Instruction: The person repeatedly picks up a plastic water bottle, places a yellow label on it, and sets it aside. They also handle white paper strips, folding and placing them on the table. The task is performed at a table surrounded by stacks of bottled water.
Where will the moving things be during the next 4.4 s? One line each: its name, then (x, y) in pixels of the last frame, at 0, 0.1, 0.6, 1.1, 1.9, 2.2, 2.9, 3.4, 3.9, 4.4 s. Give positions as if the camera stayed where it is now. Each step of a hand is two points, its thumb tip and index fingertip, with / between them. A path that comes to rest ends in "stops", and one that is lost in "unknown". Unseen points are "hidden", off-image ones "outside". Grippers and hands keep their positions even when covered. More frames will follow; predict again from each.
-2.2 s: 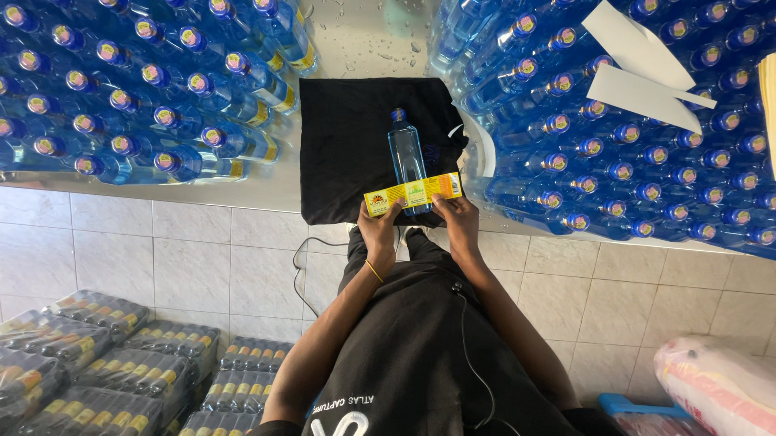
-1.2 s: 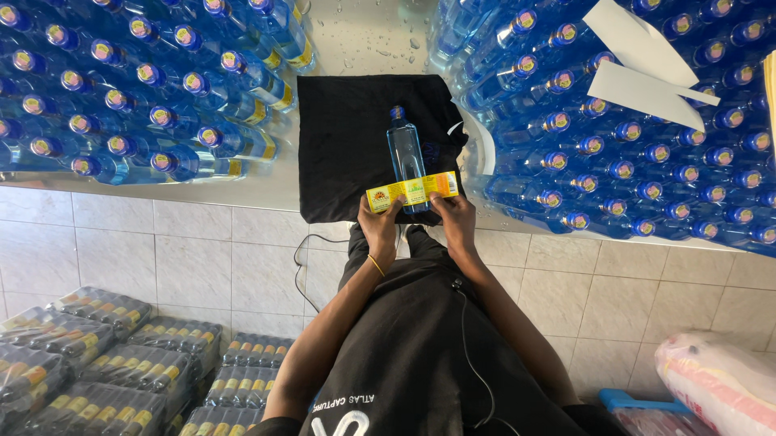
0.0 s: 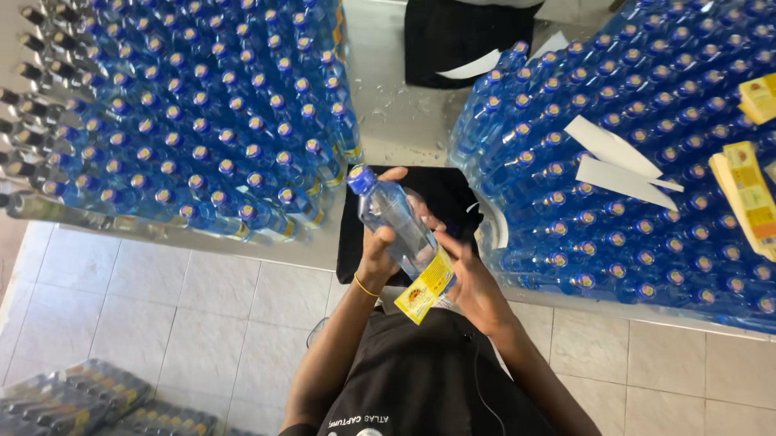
blue plastic water bottle: (398, 225) (412, 225) (432, 204) (431, 204) (481, 210) (475, 205) (452, 201) (330, 189) (317, 201) (311, 205)
yellow bottle label: (428, 286) (439, 285) (447, 254) (455, 242) (471, 261) (464, 255) (425, 237) hidden hidden hidden
left hand: (385, 241)/(402, 175) (410, 233)/(418, 177) (462, 202)/(430, 171) (445, 181)/(416, 164) (464, 253)/(457, 208) (469, 252)/(452, 205) (427, 271)/(409, 225) (353, 303)/(350, 288) (285, 231)/(267, 236) (282, 235)/(255, 234)
right hand: (467, 263)/(441, 238) (481, 242)/(471, 218) (449, 246)/(483, 191) (444, 267)/(465, 223) (517, 222)/(471, 212) (506, 226)/(472, 227) (437, 227)/(450, 199) (315, 206)/(333, 180) (310, 226)/(324, 192) (288, 240)/(308, 208)

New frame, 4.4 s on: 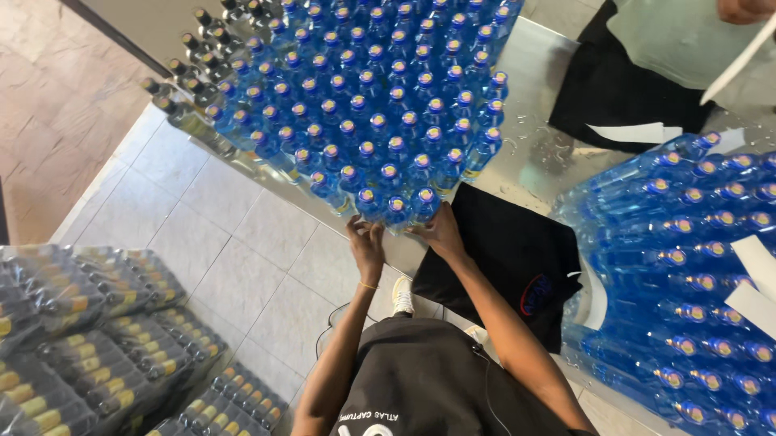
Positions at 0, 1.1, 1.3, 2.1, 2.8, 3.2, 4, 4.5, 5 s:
blue plastic water bottle: (426, 210) (370, 235) (356, 227) hidden hidden hidden hidden hidden hidden
blue water bottle with yellow label: (369, 210) (291, 193) (291, 189) hidden hidden hidden hidden hidden hidden
blue plastic water bottle: hidden hidden hidden hidden (761, 239) (718, 238) (577, 310) (662, 326) (662, 326)
yellow bottle label: hidden hidden hidden outside outside outside (631, 307) (589, 304) (624, 342)
left hand: (382, 225)/(358, 214) (317, 201)/(287, 188) (323, 215)/(276, 194) (436, 254)/(413, 240) (649, 226)/(645, 179) (611, 210)/(589, 185) (542, 280)/(523, 249) (558, 276)/(558, 271) (607, 319)/(605, 288)
right hand: (394, 234)/(420, 211) (351, 251)/(380, 228) (351, 243)/(371, 234) (754, 395)/(761, 385) outside outside (620, 331)/(625, 323) (597, 333)/(596, 318) (624, 332)/(620, 324)

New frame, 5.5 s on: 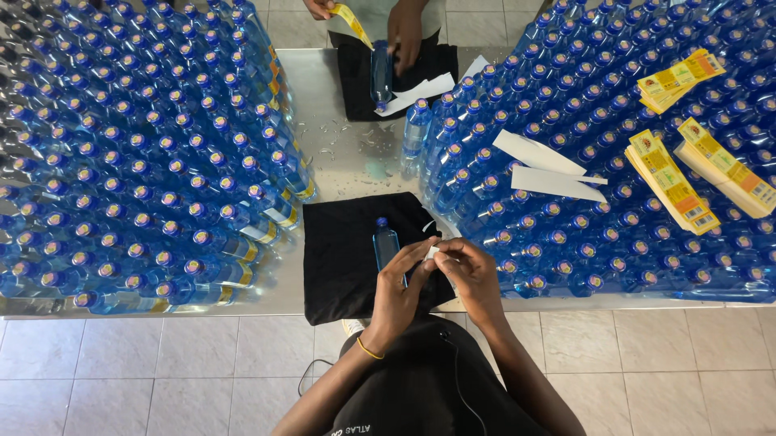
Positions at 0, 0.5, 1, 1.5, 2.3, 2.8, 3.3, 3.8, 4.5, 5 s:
yellow bottle label: (432, 254) (424, 274) (412, 255) (433, 246) (398, 240) (404, 246) (389, 251) (303, 249) (407, 257) (409, 275)
white backing paper strip: hidden hidden hidden hidden (416, 242) (422, 249) (460, 246) (477, 251) (436, 248) (439, 241)
left hand: (435, 269)/(440, 246) (428, 260)/(433, 253) (398, 253)/(404, 254) (386, 280)/(395, 276) (385, 249)/(387, 245) (411, 255)/(413, 248) (364, 263)/(367, 255) (295, 266)/(296, 259) (429, 310)/(427, 289) (395, 320)/(405, 316)
right hand: (439, 262)/(437, 258) (431, 264)/(430, 259) (431, 261)/(434, 257) (460, 239)/(460, 234) (424, 283)/(413, 248) (418, 255)/(413, 240) (487, 237)/(485, 238) (495, 259)/(496, 253) (415, 287)/(422, 269) (433, 281)/(424, 278)

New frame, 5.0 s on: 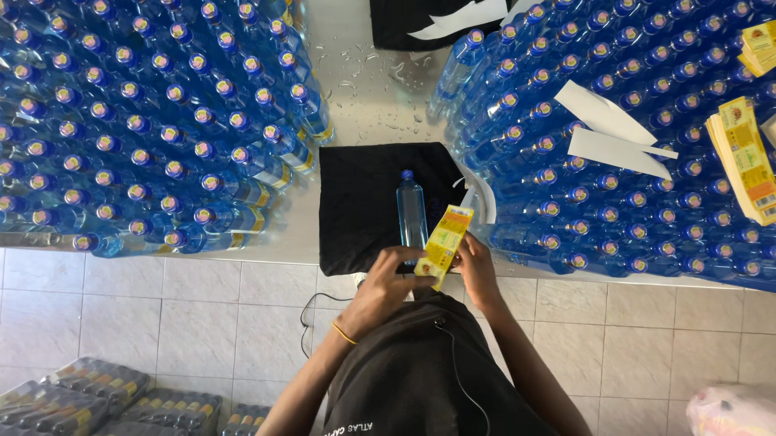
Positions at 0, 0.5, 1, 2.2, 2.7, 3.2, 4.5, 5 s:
blue plastic water bottle: (412, 217) (412, 217) (412, 217) (412, 217) (409, 212) (363, 252) (430, 223) (430, 221)
yellow bottle label: (444, 246) (435, 244) (418, 250) (414, 249) (415, 245) (414, 290) (427, 257) (432, 260)
white backing paper strip: (468, 202) (466, 207) (463, 221) stops
left hand: (424, 290)/(435, 288) (367, 262)/(376, 238) (410, 258)/(405, 263) (409, 256)/(406, 267) (410, 256)/(406, 265) (333, 265)/(339, 173) (388, 229)/(400, 187) (434, 263)/(406, 215)
right hand: (458, 246)/(448, 240) (447, 248)/(446, 242) (431, 255)/(447, 253) (429, 252)/(435, 255) (416, 258)/(443, 239) (439, 268)/(417, 243) (459, 224)/(422, 213) (464, 211)/(429, 220)

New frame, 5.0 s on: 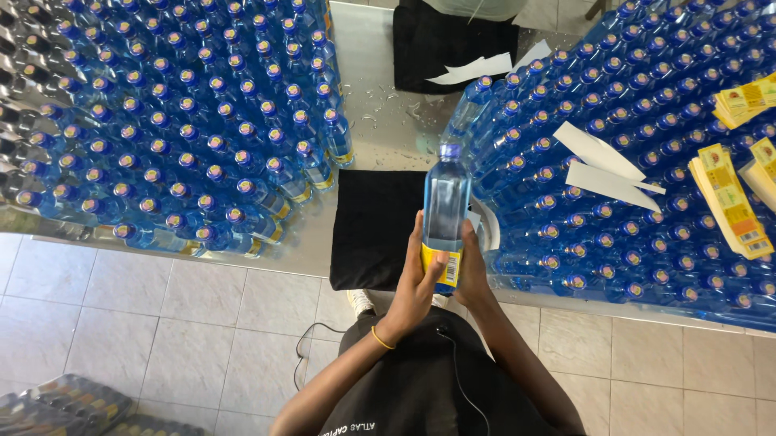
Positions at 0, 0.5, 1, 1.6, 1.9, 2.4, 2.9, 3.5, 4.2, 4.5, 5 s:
blue plastic water bottle: (445, 219) (400, 219) (281, 222) hidden hidden hidden hidden hidden hidden hidden hidden
yellow bottle label: (443, 265) (395, 252) hidden hidden hidden hidden hidden hidden hidden hidden hidden
blue plastic water bottle: hidden hidden hidden (491, 174) (510, 177) (424, 195) (437, 245) (435, 234) stops
yellow bottle label: hidden hidden hidden (767, 202) (739, 187) (750, 195) (480, 219) (435, 246) (457, 247) (462, 250) (467, 261)
left hand: (446, 264)/(421, 220) (397, 287)/(377, 250) (337, 288)/(331, 276) (492, 198)/(490, 164) (518, 190)/(509, 158) (409, 188)/(386, 182) (425, 217)/(411, 208) (419, 242)/(418, 237) (440, 243)/(443, 243) (441, 240)/(446, 242) (455, 250)/(453, 234)
right hand: (474, 222)/(441, 231) (397, 239)/(405, 224) (274, 233)/(287, 198) (699, 232)/(706, 225) (718, 227)/(737, 219) outside (512, 252)/(507, 244) (440, 255)/(450, 233) (443, 257)/(453, 230) (465, 251)/(468, 230) (479, 249)/(472, 248)

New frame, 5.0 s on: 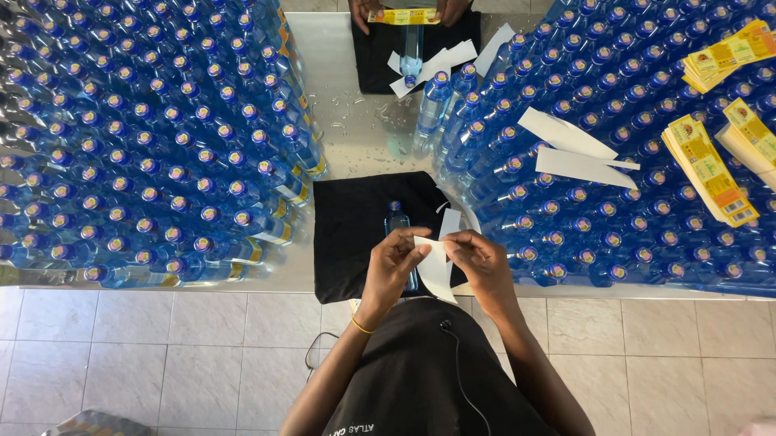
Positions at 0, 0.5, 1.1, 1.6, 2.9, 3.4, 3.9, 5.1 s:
yellow bottle label: (435, 266) (435, 266) (446, 226) (433, 261) (434, 284) (387, 243) (385, 232) (404, 276)
white backing paper strip: hidden hidden hidden hidden hidden (491, 232) (488, 237) (473, 239)
left hand: (426, 254)/(424, 238) (436, 264)/(441, 254) (401, 254)/(412, 256) (429, 251)/(430, 242) (434, 264)/(440, 251) (328, 262)/(336, 258) (343, 271)/(352, 267) (382, 287)/(351, 265)
right hand: (448, 252)/(441, 251) (446, 259)/(440, 260) (496, 234)/(491, 234) (449, 247)/(444, 244) (441, 246)/(424, 246) (550, 223)/(540, 214) (446, 256)/(439, 243) (424, 279)/(437, 261)

